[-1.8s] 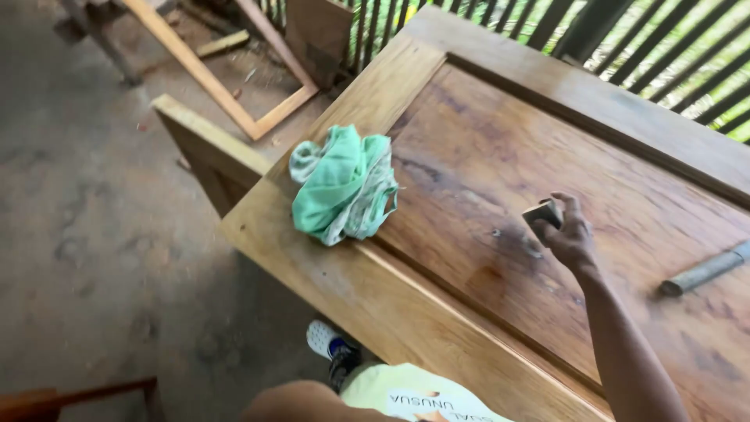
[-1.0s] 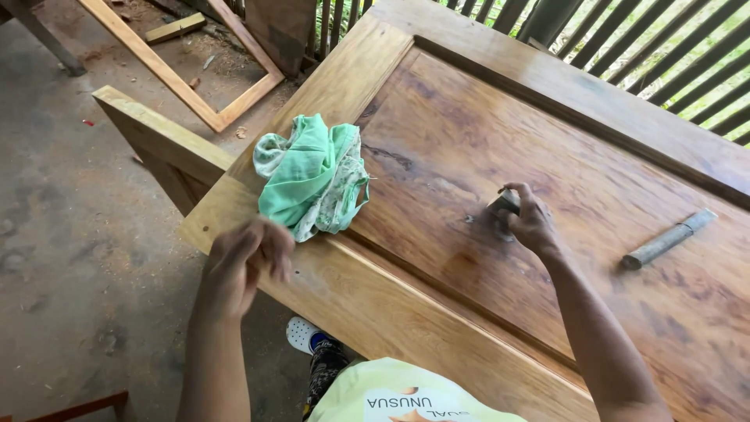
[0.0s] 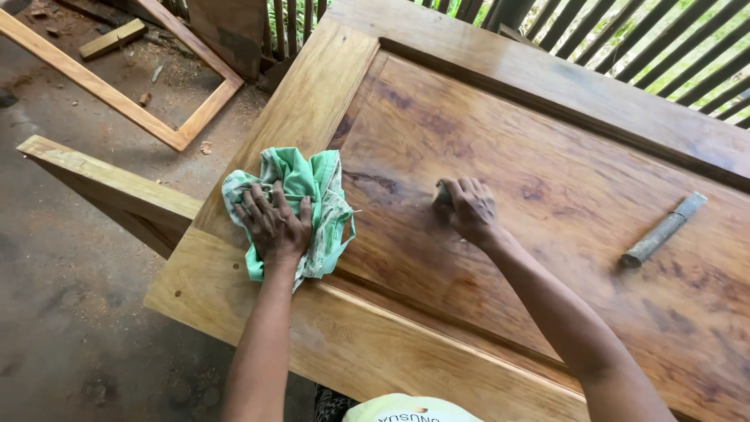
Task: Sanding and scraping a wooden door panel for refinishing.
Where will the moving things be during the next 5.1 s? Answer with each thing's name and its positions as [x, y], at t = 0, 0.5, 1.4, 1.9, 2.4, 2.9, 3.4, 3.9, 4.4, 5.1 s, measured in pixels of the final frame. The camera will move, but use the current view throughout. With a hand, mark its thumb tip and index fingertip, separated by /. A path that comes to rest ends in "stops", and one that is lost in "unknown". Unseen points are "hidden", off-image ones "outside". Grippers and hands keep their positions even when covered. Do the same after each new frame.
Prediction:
wooden sanding block with sandpaper: [445, 196] [457, 201] [433, 191] [431, 189] [424, 191] [430, 197] [437, 200] [453, 206] [468, 208] [450, 207]
right hand: [443, 209]/[445, 179] [453, 211]/[456, 182] [432, 206]/[430, 175] [428, 204]/[426, 173] [421, 203]/[420, 174] [428, 205]/[429, 176] [429, 206]/[429, 177] [446, 216]/[446, 185] [464, 220]/[464, 188] [445, 213]/[446, 185]

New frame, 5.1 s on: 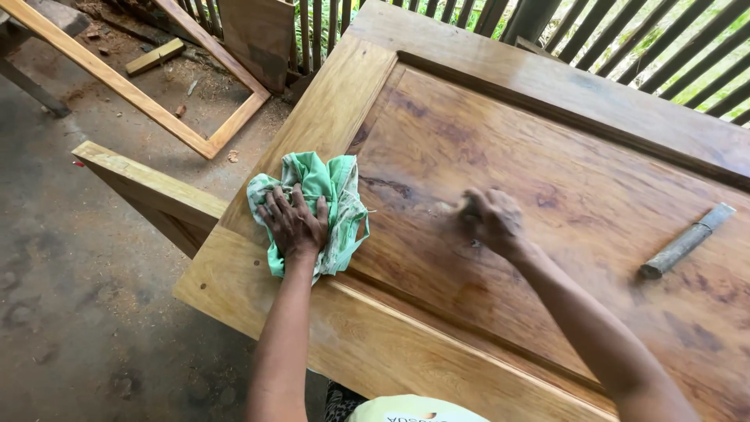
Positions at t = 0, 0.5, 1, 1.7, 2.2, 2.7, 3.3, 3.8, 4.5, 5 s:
wooden sanding block with sandpaper: [469, 210] [474, 207] [486, 209] [453, 203] [463, 204] [461, 204] [450, 195] [457, 202] [444, 192] [440, 193]
right hand: [464, 216]/[465, 188] [468, 218]/[468, 188] [479, 220]/[481, 190] [453, 212]/[452, 184] [458, 213]/[460, 183] [457, 212]/[459, 183] [448, 206]/[450, 179] [454, 211]/[457, 183] [442, 205]/[443, 175] [440, 202]/[441, 175]

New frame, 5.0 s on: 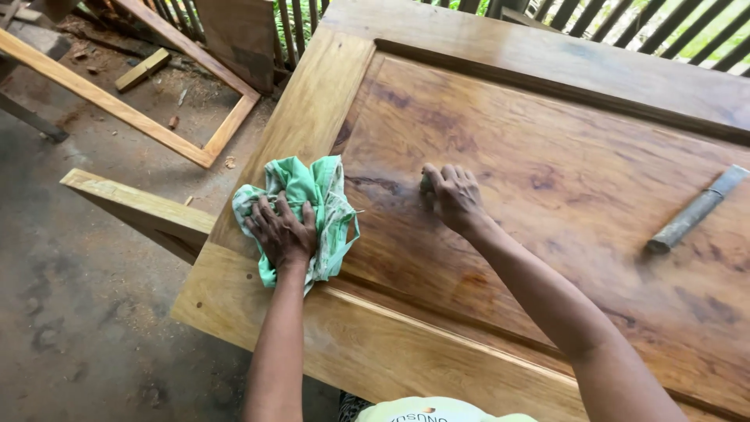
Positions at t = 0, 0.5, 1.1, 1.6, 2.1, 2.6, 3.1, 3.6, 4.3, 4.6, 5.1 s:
green patterned cloth: [299, 217] [299, 221] [311, 225] [305, 229] [305, 229] [305, 229] [305, 229] [302, 227] stops
wooden sanding block with sandpaper: [430, 185] [481, 207] [568, 193] [637, 285] [585, 256] [515, 216] [498, 226] [491, 231] [432, 186] [484, 201] [481, 202]
left hand: [307, 204]/[281, 191] [309, 208]/[283, 198] [318, 211]/[292, 205] [519, 281]/[511, 239] [508, 262]/[486, 219] [419, 234]/[406, 211] [400, 248]/[391, 229] [315, 187]/[292, 165] [320, 197]/[290, 177] stops
right hand: [431, 195]/[429, 167] [474, 213]/[477, 187] [559, 208]/[565, 181] [650, 285]/[646, 267] [582, 253]/[596, 232] [504, 223]/[524, 190] [491, 238]/[499, 217] [485, 245]/[481, 219] [426, 203]/[421, 180] [476, 216]/[471, 193] [475, 218]/[470, 194]

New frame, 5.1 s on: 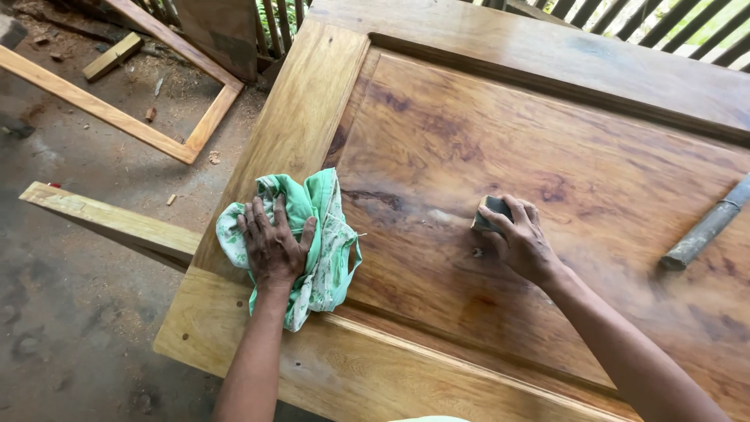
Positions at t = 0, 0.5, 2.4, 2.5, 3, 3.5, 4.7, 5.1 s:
wooden sanding block with sandpaper: [491, 215] [506, 216] [662, 289] [650, 294] [641, 294] [595, 245] [494, 212] [489, 210]
left hand: [315, 219]/[279, 196] [314, 216]/[280, 193] [473, 278]/[461, 242] [498, 285]/[486, 244] [470, 247]/[450, 209] [458, 237]/[437, 208] [312, 213]/[272, 187] [315, 214]/[276, 187]
right hand: [484, 231]/[479, 206] [497, 231]/[493, 207] [678, 292]/[688, 274] [666, 295]/[672, 276] [657, 294]/[663, 277] [579, 254]/[600, 230] [479, 226]/[478, 204] [469, 222]/[468, 200]

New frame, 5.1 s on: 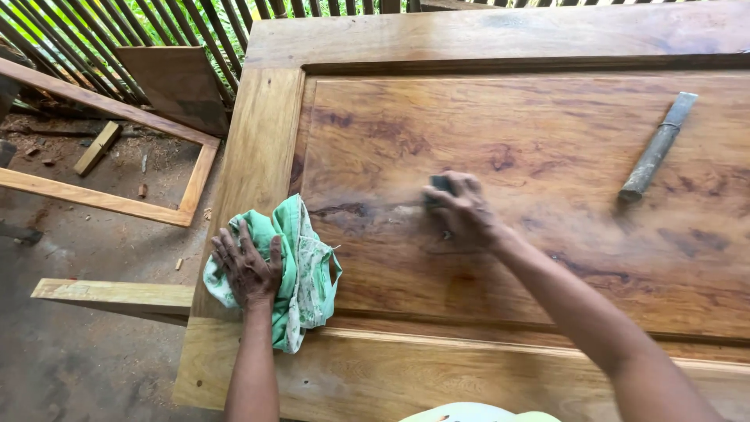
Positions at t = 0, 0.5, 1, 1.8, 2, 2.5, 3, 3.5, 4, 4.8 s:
wooden sanding block with sandpaper: [439, 192] [437, 196] [414, 198] [405, 201] [413, 198] [413, 198] [608, 247] [608, 288] [616, 302] [614, 314]
left hand: [280, 236]/[240, 220] [280, 234]/[240, 220] [275, 233]/[235, 219] [278, 236]/[235, 221] [279, 239]/[236, 222] [275, 239]/[234, 221] [481, 272]/[462, 228] [448, 225]/[418, 194] [415, 230]/[384, 204] [356, 275]/[332, 253]
right hand: [426, 208]/[416, 188] [428, 213]/[418, 193] [411, 214]/[399, 194] [398, 216]/[391, 198] [408, 213]/[399, 194] [409, 211]/[402, 191] [630, 247]/[629, 228] [631, 288]/[633, 270] [641, 302]/[643, 285] [643, 310]/[642, 299]

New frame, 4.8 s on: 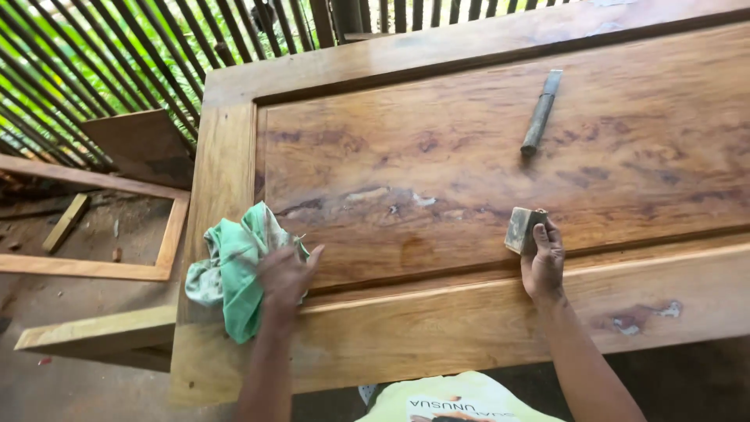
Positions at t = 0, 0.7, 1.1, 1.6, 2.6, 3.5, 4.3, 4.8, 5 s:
green patterned cloth: [243, 270] [493, 207] [400, 181] [210, 112] [258, 147] [258, 156] [260, 145] [242, 104] [240, 109]
wooden sanding block with sandpaper: [525, 231] [546, 269] [544, 282] [467, 246] [435, 247] [343, 181] [412, 232] [427, 229] [430, 227]
left hand: [320, 244]/[296, 226] [502, 227]/[512, 207] [384, 195]/[385, 194] [206, 140]/[208, 134] [232, 149]/[210, 128] outside [294, 173]/[257, 134] [277, 122]/[246, 81] [319, 190]/[317, 167]
right hand: [542, 222]/[541, 214] [570, 272]/[563, 253] [570, 284]/[565, 271] [485, 247]/[485, 239] [435, 246]/[446, 228] [344, 187]/[334, 174] [408, 234]/[422, 217] [422, 225]/[438, 214] [424, 225]/[442, 214]

